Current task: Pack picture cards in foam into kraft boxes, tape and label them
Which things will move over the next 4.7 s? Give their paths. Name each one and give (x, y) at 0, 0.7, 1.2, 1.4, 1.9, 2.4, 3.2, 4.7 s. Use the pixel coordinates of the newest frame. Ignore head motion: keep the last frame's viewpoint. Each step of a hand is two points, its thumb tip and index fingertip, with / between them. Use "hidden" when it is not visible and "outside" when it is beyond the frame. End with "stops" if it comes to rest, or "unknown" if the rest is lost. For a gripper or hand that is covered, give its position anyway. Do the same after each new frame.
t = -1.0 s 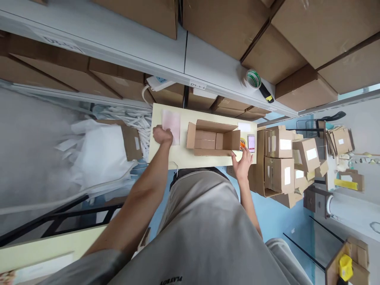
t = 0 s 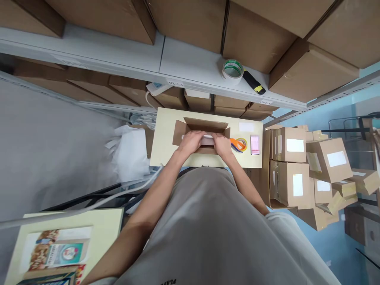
orange and blue tape dispenser: (238, 145) (238, 145) (238, 145) (238, 145) (238, 145) (238, 145) (238, 145) (218, 140)
left hand: (200, 139)/(207, 137) (201, 143)/(204, 140) (187, 142)/(171, 127) (198, 153)/(187, 131) (197, 138)/(185, 116) (190, 137)/(194, 136) (194, 142)/(196, 135) (193, 136)/(200, 134)
right hand: (217, 140)/(211, 137) (214, 142)/(212, 142) (221, 147)/(230, 137) (211, 156)/(220, 141) (223, 143)/(231, 130) (222, 140)/(221, 137) (217, 143)/(220, 136) (215, 146)/(220, 145)

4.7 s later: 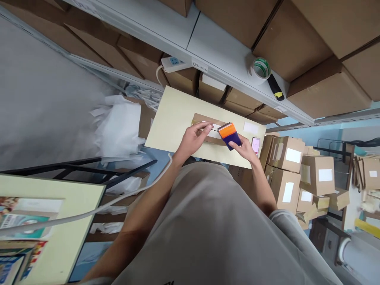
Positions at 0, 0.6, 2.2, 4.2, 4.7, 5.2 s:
kraft cardboard box: (209, 128) (209, 128) hidden (212, 133) (213, 132) (207, 121)
orange and blue tape dispenser: (229, 135) (212, 138) (223, 130) (242, 142) stops
left hand: (210, 126)/(213, 125) (201, 129)/(201, 131) unknown
right hand: (228, 141)/(229, 141) (211, 145)/(218, 146) (220, 136)/(231, 138) (240, 141)/(240, 143) (224, 132)/(230, 135) (220, 133)/(223, 135)

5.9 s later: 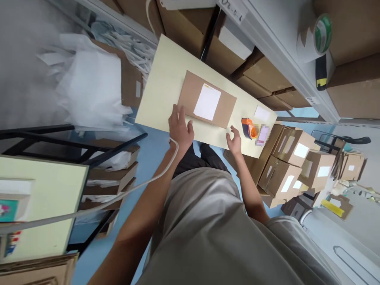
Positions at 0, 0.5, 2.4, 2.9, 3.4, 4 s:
orange and blue tape dispenser: (249, 129) (248, 127) (243, 145) (243, 151) (239, 152) (241, 132)
left hand: (193, 121)/(183, 107) (213, 137)/(198, 125) unknown
right hand: (228, 134)/(230, 126) (242, 132)/(246, 129) (243, 150)/(236, 148) (243, 160)/(242, 153) (240, 161)/(237, 153) (239, 139)/(241, 136)

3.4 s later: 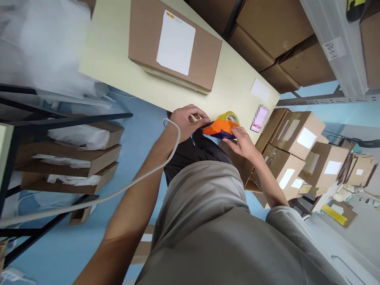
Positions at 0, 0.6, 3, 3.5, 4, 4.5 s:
kraft cardboard box: (175, 46) (175, 46) (199, 48) (204, 56) (202, 66) (199, 68)
orange and blue tape dispenser: (222, 128) (231, 109) (238, 99) (238, 103) (211, 108) (213, 115)
left hand: (211, 119)/(206, 120) (183, 91)/(183, 96) (195, 66)/(188, 69) (197, 73)/(191, 71) (191, 69)/(186, 40) (196, 59)/(183, 37)
right hand: (222, 141)/(223, 133) (228, 118)/(232, 116) (232, 109)/(233, 105) (233, 113)/(235, 110) (212, 116)/(207, 113) (212, 126)/(208, 120)

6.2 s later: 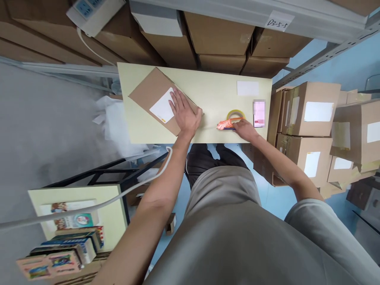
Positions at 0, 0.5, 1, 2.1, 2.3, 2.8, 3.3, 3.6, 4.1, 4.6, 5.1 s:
kraft cardboard box: (164, 103) (170, 102) (173, 103) (168, 104) (176, 106) (177, 115) (178, 115) (179, 101) (174, 104) stops
orange and blue tape dispenser: (230, 122) (215, 113) (226, 106) (227, 109) (227, 109) (227, 109) (227, 109) (227, 109) (227, 109) (224, 103) outside
left hand: (202, 107)/(184, 89) (205, 118)/(193, 100) (201, 120)/(194, 103) (193, 107)/(191, 90) (188, 83)/(182, 70) (147, 109)/(154, 113) (156, 113)/(158, 120) (157, 117)/(159, 121) (158, 123)/(150, 116) (181, 100)/(183, 87) outside
right hand: (233, 129)/(232, 125) (213, 121)/(216, 114) (222, 109)/(225, 105) (209, 124)/(202, 125) (207, 127)/(195, 128) (205, 118)/(207, 122) (196, 123)/(201, 129) (204, 122)/(205, 117) (211, 120)/(211, 111) (219, 108)/(222, 105) outside

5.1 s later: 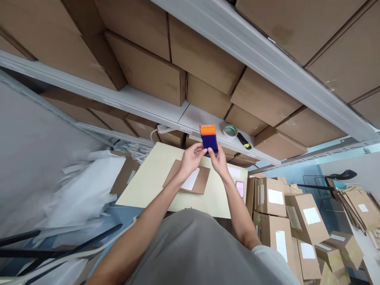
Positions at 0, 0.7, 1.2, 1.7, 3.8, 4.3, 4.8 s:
orange and blue tape dispenser: (209, 139) (200, 121) stops
white shipping label: (235, 172) (235, 172) (235, 172) (232, 173) (224, 169) (219, 178) (200, 181)
left hand: (208, 148)/(206, 145) (204, 160)/(200, 166) (224, 178)/(224, 176) (226, 175)/(227, 172) (218, 167)/(218, 169) (212, 175)/(206, 181) (191, 176)/(187, 179)
right hand: (208, 146)/(209, 139) (210, 142)/(210, 135) (240, 178)/(239, 176) (238, 175)/(238, 175) (226, 166)/(225, 173) (229, 163)/(227, 172) (211, 192)/(212, 194)

